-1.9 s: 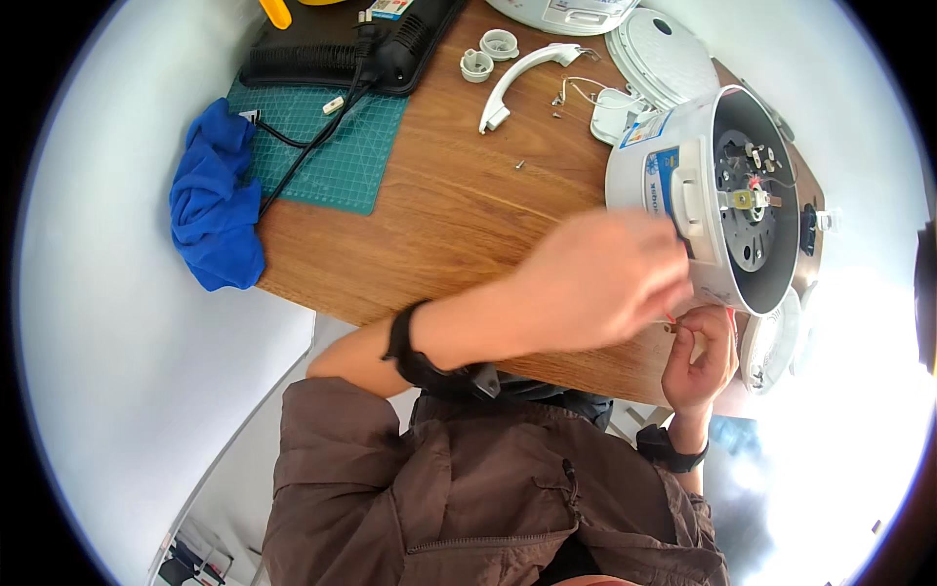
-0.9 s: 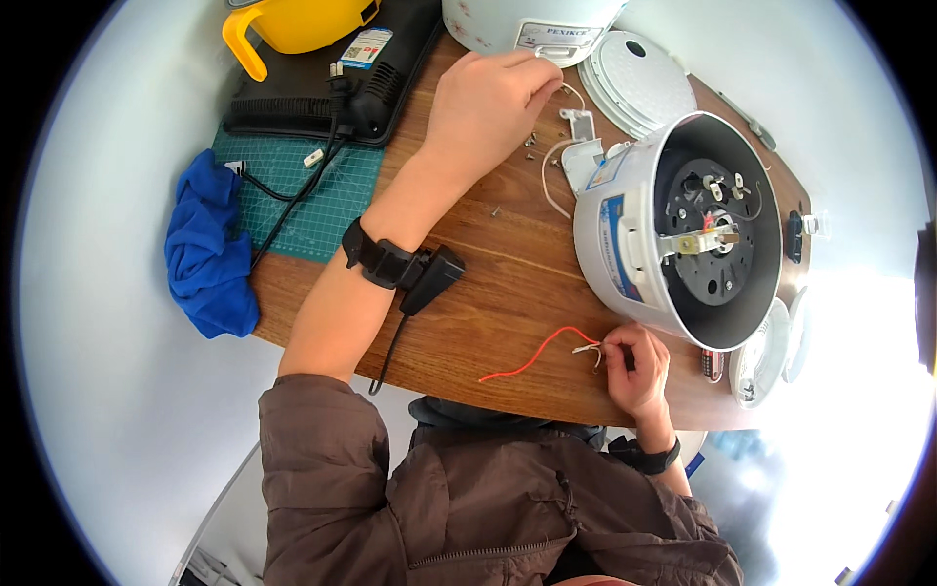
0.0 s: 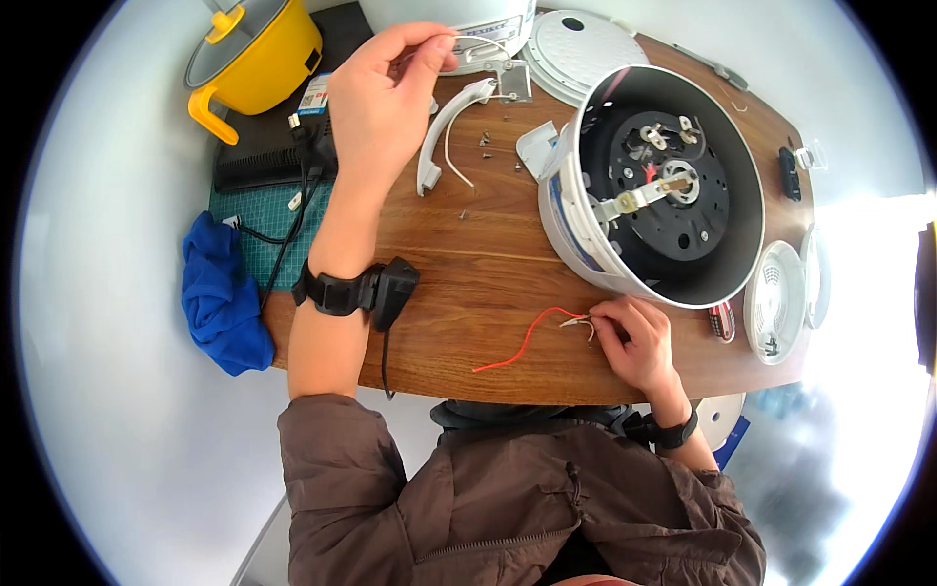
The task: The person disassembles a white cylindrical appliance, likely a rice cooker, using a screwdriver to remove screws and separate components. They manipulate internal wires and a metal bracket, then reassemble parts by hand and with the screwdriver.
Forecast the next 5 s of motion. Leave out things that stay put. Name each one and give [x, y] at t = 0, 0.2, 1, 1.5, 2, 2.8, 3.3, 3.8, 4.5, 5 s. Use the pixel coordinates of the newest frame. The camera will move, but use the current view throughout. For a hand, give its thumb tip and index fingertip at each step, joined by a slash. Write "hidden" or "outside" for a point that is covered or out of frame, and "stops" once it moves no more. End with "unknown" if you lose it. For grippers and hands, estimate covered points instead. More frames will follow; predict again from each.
metal plate with two white wires: [514, 82] [530, 84] [714, 229] [705, 291] [762, 220] [776, 235] [791, 224] [768, 200] [752, 192] [744, 185]
left hand: [446, 44]/[452, 35] [443, 33]/[451, 27] [363, 40]/[417, 3] [572, 97]/[612, 85] [592, 112]/[632, 114] [597, 125]/[604, 109] [597, 111]/[603, 85] [613, 76]/[605, 56] [601, 45]/[598, 31] [601, 65]/[597, 47]
right hand: [599, 318]/[599, 313] [599, 320]/[600, 313] [747, 156]/[768, 76] [712, 241]/[728, 234] [757, 227]/[741, 209] [773, 243]/[762, 223] [789, 233]/[773, 211] [772, 207]/[756, 189] [754, 202]/[747, 179] [751, 199]/[743, 169]

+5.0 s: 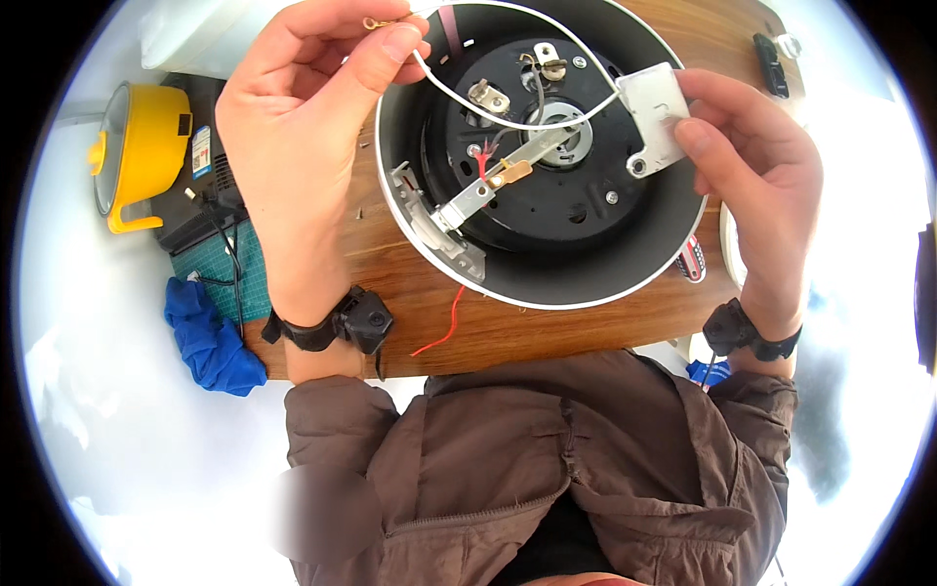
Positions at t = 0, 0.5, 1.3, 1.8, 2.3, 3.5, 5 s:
metal plate with two white wires: [654, 116] [653, 138] [611, 242] [606, 238] [608, 242] [653, 110] [481, 94]
left hand: [378, 35]/[374, 8] [377, 39]/[370, 12] [460, 125]/[455, 91] [463, 125]/[468, 101] [469, 118]/[479, 89] [431, 28]/[384, 9] [410, 148]/[400, 123]
right hand: [679, 128]/[665, 82] [675, 153]/[671, 127] [665, 272]/[656, 246] [675, 277]/[660, 247] [673, 274]/[654, 240] [703, 114]/[702, 39] [523, 60]/[516, 7]

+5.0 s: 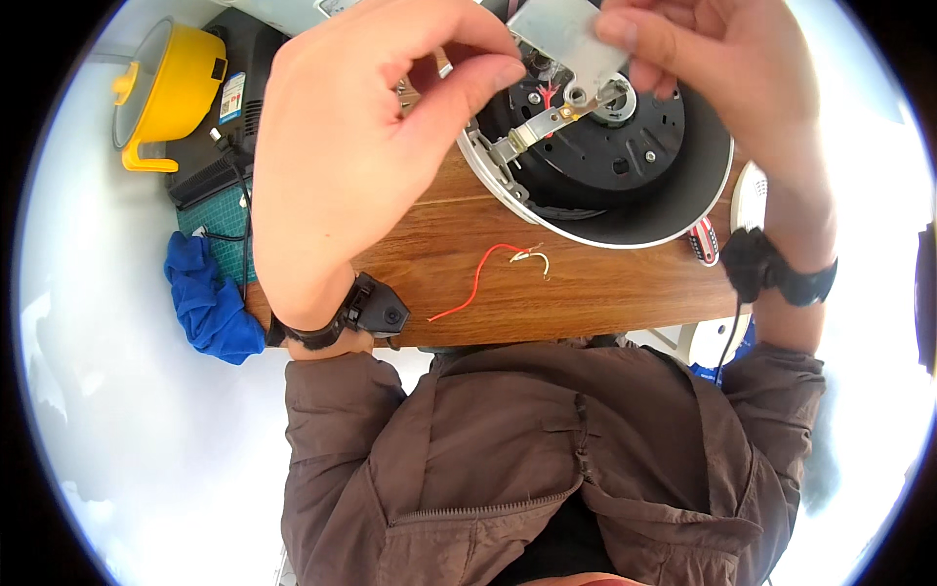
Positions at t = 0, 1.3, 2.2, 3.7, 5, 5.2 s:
metal plate with two white wires: [568, 40] [518, 62] [904, 180] [593, 167] [576, 151] [575, 152]
left hand: [500, 72]/[498, 47] [487, 23]/[475, 33] [533, 139]/[512, 83] [509, 177]/[535, 115] [504, 162]/[544, 105] [505, 155]/[544, 107]
right hand: [605, 20]/outside [544, 23]/[507, 1] [901, 200]/[884, 122] [642, 170]/[622, 140] [618, 157]/[598, 128] [618, 158]/[596, 129]

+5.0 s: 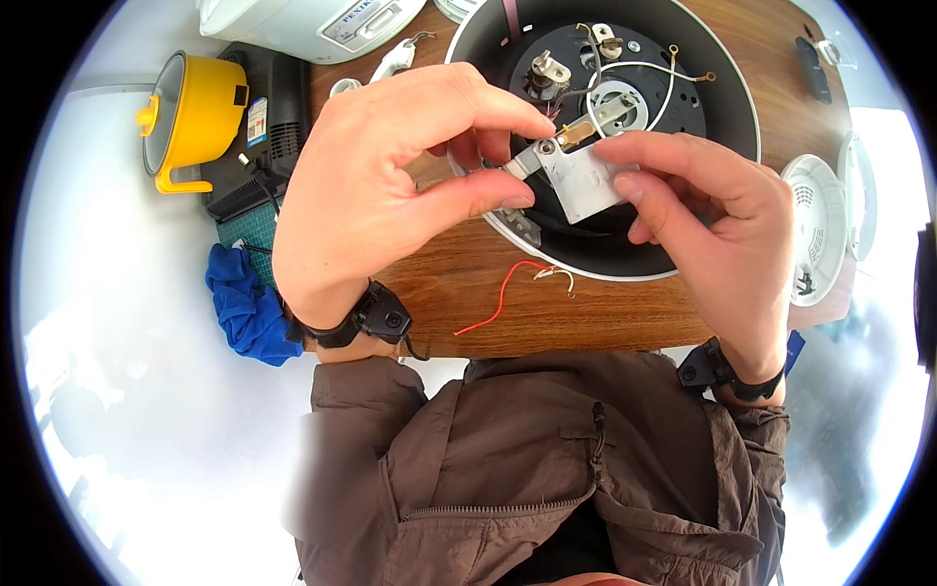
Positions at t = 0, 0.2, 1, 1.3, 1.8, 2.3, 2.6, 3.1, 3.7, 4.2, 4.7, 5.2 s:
metal plate with two white wires: [583, 180] [581, 182] [576, 190] [580, 195] [591, 194] [590, 175] [584, 177] [583, 169] [560, 198] [584, 170] [586, 154] [588, 151]
left hand: [507, 195]/[542, 133] [506, 188]/[542, 136] [501, 133]/[499, 144] [515, 150]/[509, 148] [557, 162]/[537, 168] [564, 134]/[540, 139] [550, 133]/[523, 141] [530, 138]/[513, 142] [524, 156]/[506, 145] [560, 137]/[539, 129] [541, 116]/[521, 123] [540, 111]/[522, 120]
right hand: [632, 184]/[609, 152] [632, 185]/[606, 153] [627, 191]/[595, 165] [630, 195]/[598, 170] [629, 204]/[607, 172] [513, 332]/[498, 321] [437, 236]/[438, 221] [430, 223]/[432, 211] [433, 202]/[436, 199] [445, 159]/[440, 156] [425, 126]/[410, 106] [427, 140]/[418, 120]

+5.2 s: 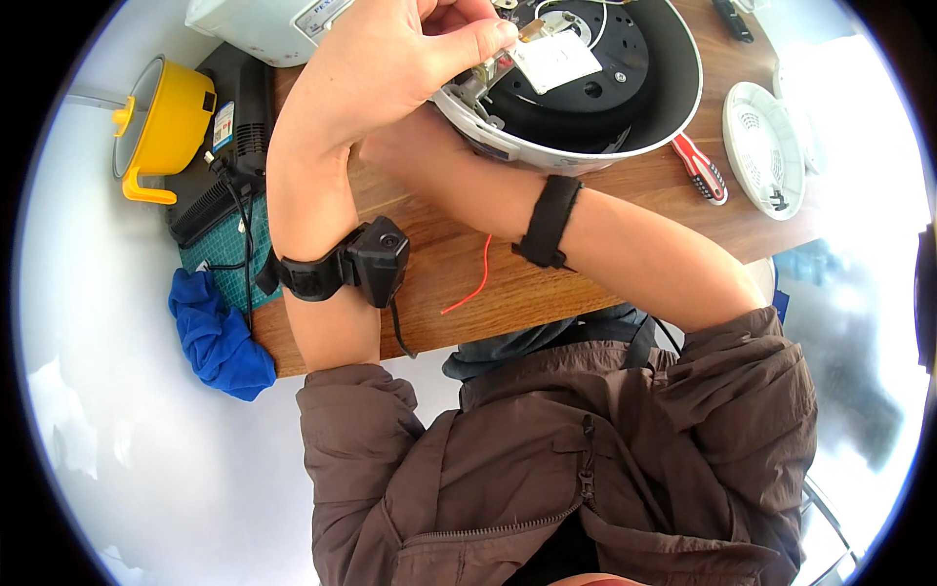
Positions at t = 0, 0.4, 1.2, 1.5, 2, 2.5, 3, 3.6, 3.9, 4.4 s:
small silver screw: hidden hidden [630, 199] outside outside [551, 11] [527, 26] outside outside outside
right hand: [391, 131]/[381, 112] [456, 225]/[451, 213] [621, 192]/[633, 178] outside outside outside [554, 22]/[538, 22] outside outside outside

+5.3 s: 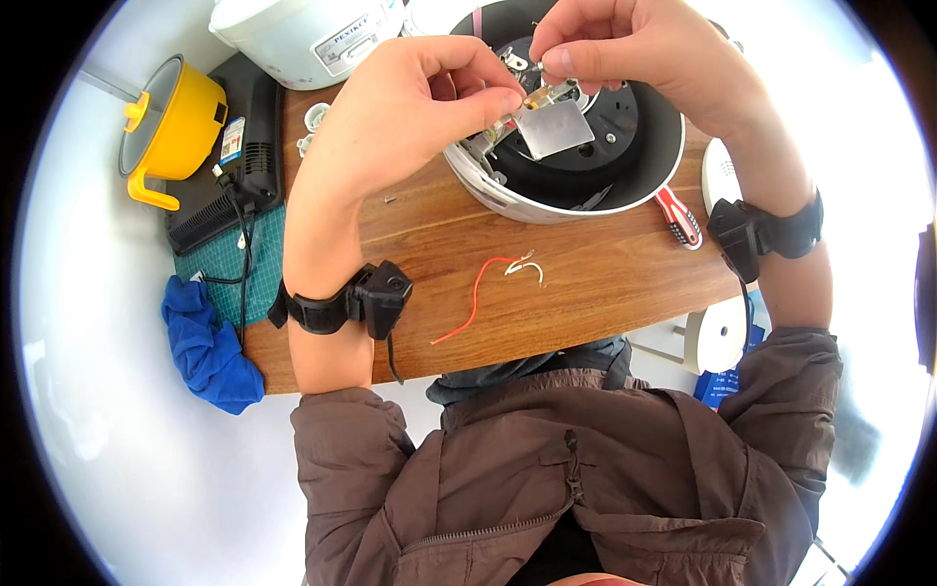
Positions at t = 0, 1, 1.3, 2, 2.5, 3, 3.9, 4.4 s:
small silver screw: [537, 67] [623, 25] [644, 33] [530, 104] [527, 100] [520, 99] hidden hidden
right hand: [550, 63]/[543, 61] [632, 26]/[621, 25] [666, 31]/[643, 25] [540, 95]/[536, 92] [534, 91]/[537, 87] [532, 93]/[530, 92] [530, 96]/[551, 72] [534, 81]/[551, 71]

